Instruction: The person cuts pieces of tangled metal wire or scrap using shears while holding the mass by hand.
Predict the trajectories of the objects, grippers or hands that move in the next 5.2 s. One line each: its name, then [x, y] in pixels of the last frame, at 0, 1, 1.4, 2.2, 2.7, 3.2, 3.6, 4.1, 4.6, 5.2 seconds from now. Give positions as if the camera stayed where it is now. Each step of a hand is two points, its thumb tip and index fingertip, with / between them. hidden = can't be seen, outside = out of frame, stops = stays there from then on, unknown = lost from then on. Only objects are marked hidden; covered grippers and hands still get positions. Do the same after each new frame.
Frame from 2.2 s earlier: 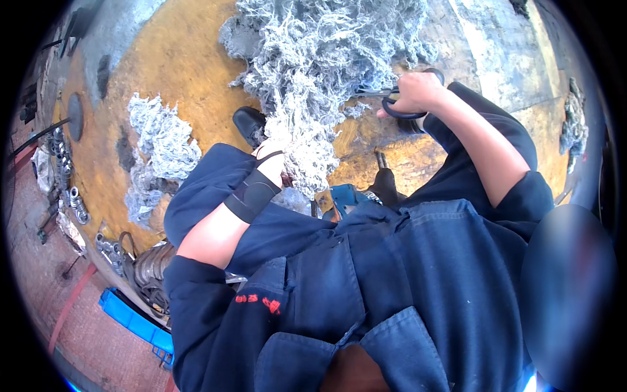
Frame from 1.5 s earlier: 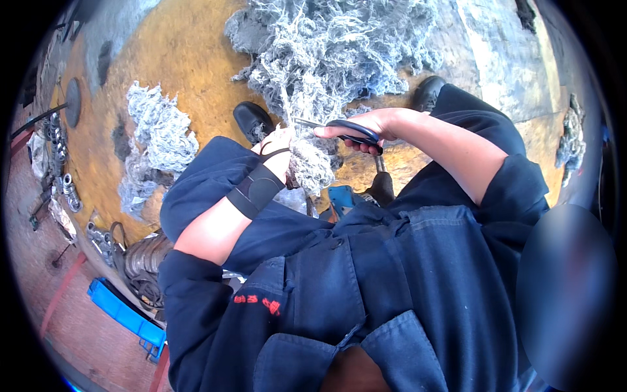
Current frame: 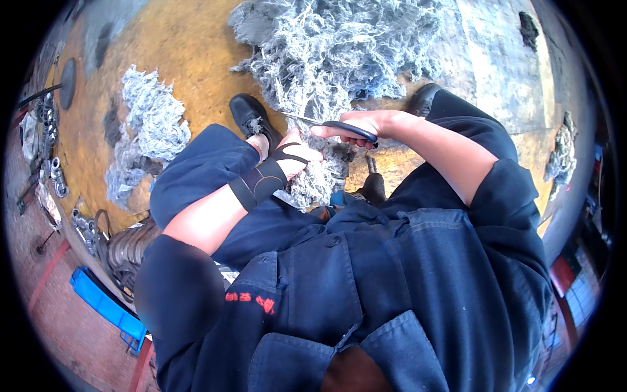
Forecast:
black-handled scissors: [331, 126] [356, 118] [343, 132] [337, 130] [374, 103] [335, 151] [293, 195] [343, 117] [314, 83] [383, 97]
small clump of tangled grey strands: [313, 176] [311, 176] [313, 184] [307, 182] [310, 164] [301, 187] [288, 188] [228, 157] [297, 201] [240, 190]
large heap of tangled grey strands: [335, 47] [335, 47] [335, 47] [335, 47] [335, 47] [335, 47] [335, 47] [335, 47] [378, 51] [375, 67]
left hand: [320, 154]/[309, 143] [319, 157]/[302, 136] [313, 171]/[323, 160] [304, 173]/[316, 167] [293, 151]/[306, 145] [301, 148]/[312, 151] [276, 158]/[288, 154] [206, 141]/[231, 127] [290, 173]/[318, 161] [225, 179]/[244, 157]
right hand: [315, 132]/[355, 140] [339, 121]/[372, 135] [325, 136]/[359, 152] [317, 127]/[354, 146] [349, 95]/[368, 120] [319, 159]/[322, 160] [299, 208]/[314, 190] [329, 123]/[327, 124] [312, 101]/[319, 101] [384, 98]/[388, 104]

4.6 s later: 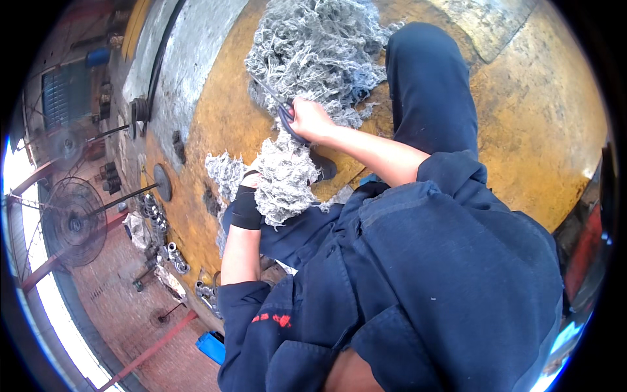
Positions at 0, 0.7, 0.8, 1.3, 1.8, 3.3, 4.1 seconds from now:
black-handled scissors: [281, 108] [355, 84] [332, 92] [322, 119] [309, 126] [316, 174] [313, 160]
small clump of tangled grey strands: [284, 178] [262, 191] [268, 187] hidden hidden hidden [267, 182]
large heap of tangled grey strands: [317, 59] [312, 72] [306, 69] stops
left hand: [267, 161]/[285, 147] [248, 184]/[258, 169] [254, 176]/[262, 164] unknown
right hand: [286, 118]/[295, 116] [354, 85]/[365, 86] [311, 106]/[323, 115] [306, 141]/[313, 136] [307, 154]/[311, 150] [298, 175]/[329, 196] [297, 160]/[313, 184]

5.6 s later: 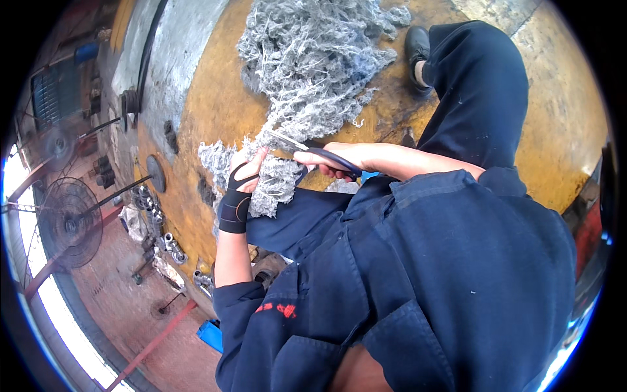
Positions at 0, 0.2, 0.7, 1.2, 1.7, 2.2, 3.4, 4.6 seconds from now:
black-handled scissors: [313, 153] [315, 157] [312, 159] [307, 144] [303, 147] [313, 93] [297, 161] [341, 43]
small clump of tangled grey strands: [269, 180] [269, 182] [274, 183] [284, 187] [285, 183] [282, 173] [274, 181] [288, 123]
left hand: [265, 149]/[268, 152] [262, 151]/[265, 154] [264, 150]/[270, 149] [262, 177]/[265, 170] [274, 159]/[280, 148] [269, 161]/[272, 154] [262, 168]/[259, 154] [265, 113]/[264, 103]
right hand: [296, 153]/[330, 171] [298, 161]/[327, 177] [293, 161]/[322, 184] [290, 142]/[319, 163] [288, 152]/[321, 164] [297, 88]/[313, 121] [278, 160]/[311, 180] [336, 25]/[331, 64]

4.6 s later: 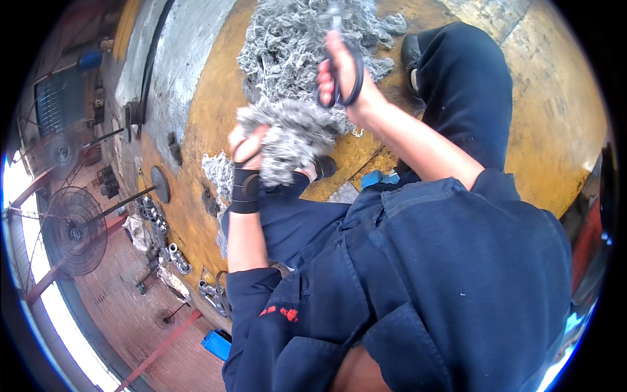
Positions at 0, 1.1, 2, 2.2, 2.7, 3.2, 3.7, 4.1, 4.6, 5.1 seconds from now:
black-handled scissors: [338, 57] [275, 197] [319, 168] [337, 145] [327, 136] [231, 151] [238, 63] [237, 78] [248, 62] [258, 39]
small clump of tangled grey strands: [289, 135] [189, 220] [152, 184] [140, 193] [170, 198] [129, 208] [212, 125] [260, 92] [282, 91] [258, 81]
left hand: [266, 125]/[265, 116] [149, 201]/[154, 182] [125, 191]/[133, 179] [121, 194]/[119, 194] [151, 196]/[147, 199] [106, 226]/[102, 218] [190, 117]/[185, 107] [272, 81]/[263, 64] [265, 76]/[259, 76] [243, 64]/[242, 65]
right hand: [333, 39]/[329, 77] [257, 185]/[287, 223] [304, 177]/[338, 174] [319, 147]/[349, 153] [314, 142]/[337, 146] [241, 166]/[243, 148] [245, 78]/[252, 65] [243, 83]/[244, 70] [248, 69]/[257, 59] [248, 46]/[257, 40]

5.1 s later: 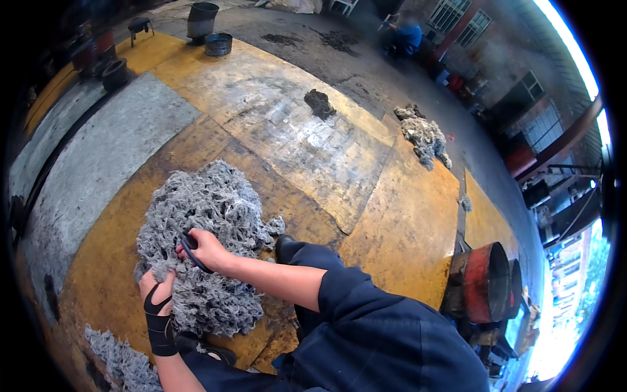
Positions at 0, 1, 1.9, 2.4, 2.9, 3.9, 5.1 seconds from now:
black-handled scissors: [188, 247] [185, 280] [190, 252] [187, 258] [189, 256] [218, 324] [224, 327]
small clump of tangled grey strands: [186, 289] [165, 314] [181, 308] [177, 310] [178, 305] [206, 390] [216, 366]
left hand: [173, 268]/[169, 267] [151, 284]/[149, 277] [176, 293]/[173, 287] [168, 287]/[165, 280] [181, 288]/[169, 274] [178, 368]/[173, 360] [183, 341]/[184, 333]
right hand: [180, 252]/[185, 246] [180, 289]/[182, 285] [190, 260]/[197, 254] [193, 266]/[200, 259] [178, 266]/[186, 262] [202, 329]/[233, 335] [205, 332]/[205, 341]

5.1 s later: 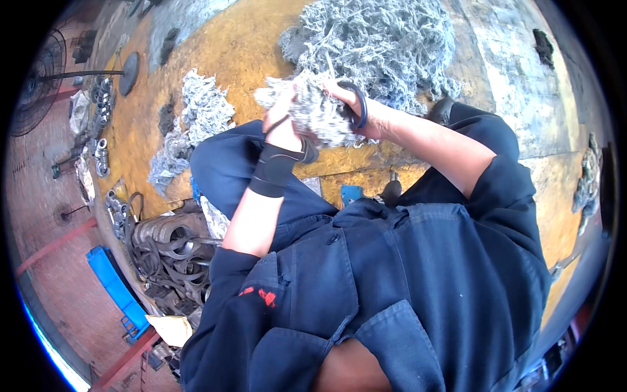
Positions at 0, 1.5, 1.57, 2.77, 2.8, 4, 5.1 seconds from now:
black-handled scissors: [348, 100] [436, 22] [441, 29] [395, 1] [425, 13] [363, 35] [520, 12]
small clump of tangled grey strands: [312, 108] [235, 51] stops
large heap of tangled grey strands: [372, 54] [372, 54] [372, 54] [341, 51] [370, 59] [381, 42] [377, 47]
left hand: [292, 85]/[299, 81] [264, 79]/[269, 75] [299, 86]/[303, 81] [325, 78]/[316, 88] [316, 74]/[308, 84] [294, 3]/outside [308, 3]/outside
right hand: [325, 86]/[314, 102] [437, 4]/[436, 15] [439, 8]/[437, 17] [393, 6]/[389, 14] [388, 2]/[385, 11] [355, 37]/[369, 34] [494, 3]/outside

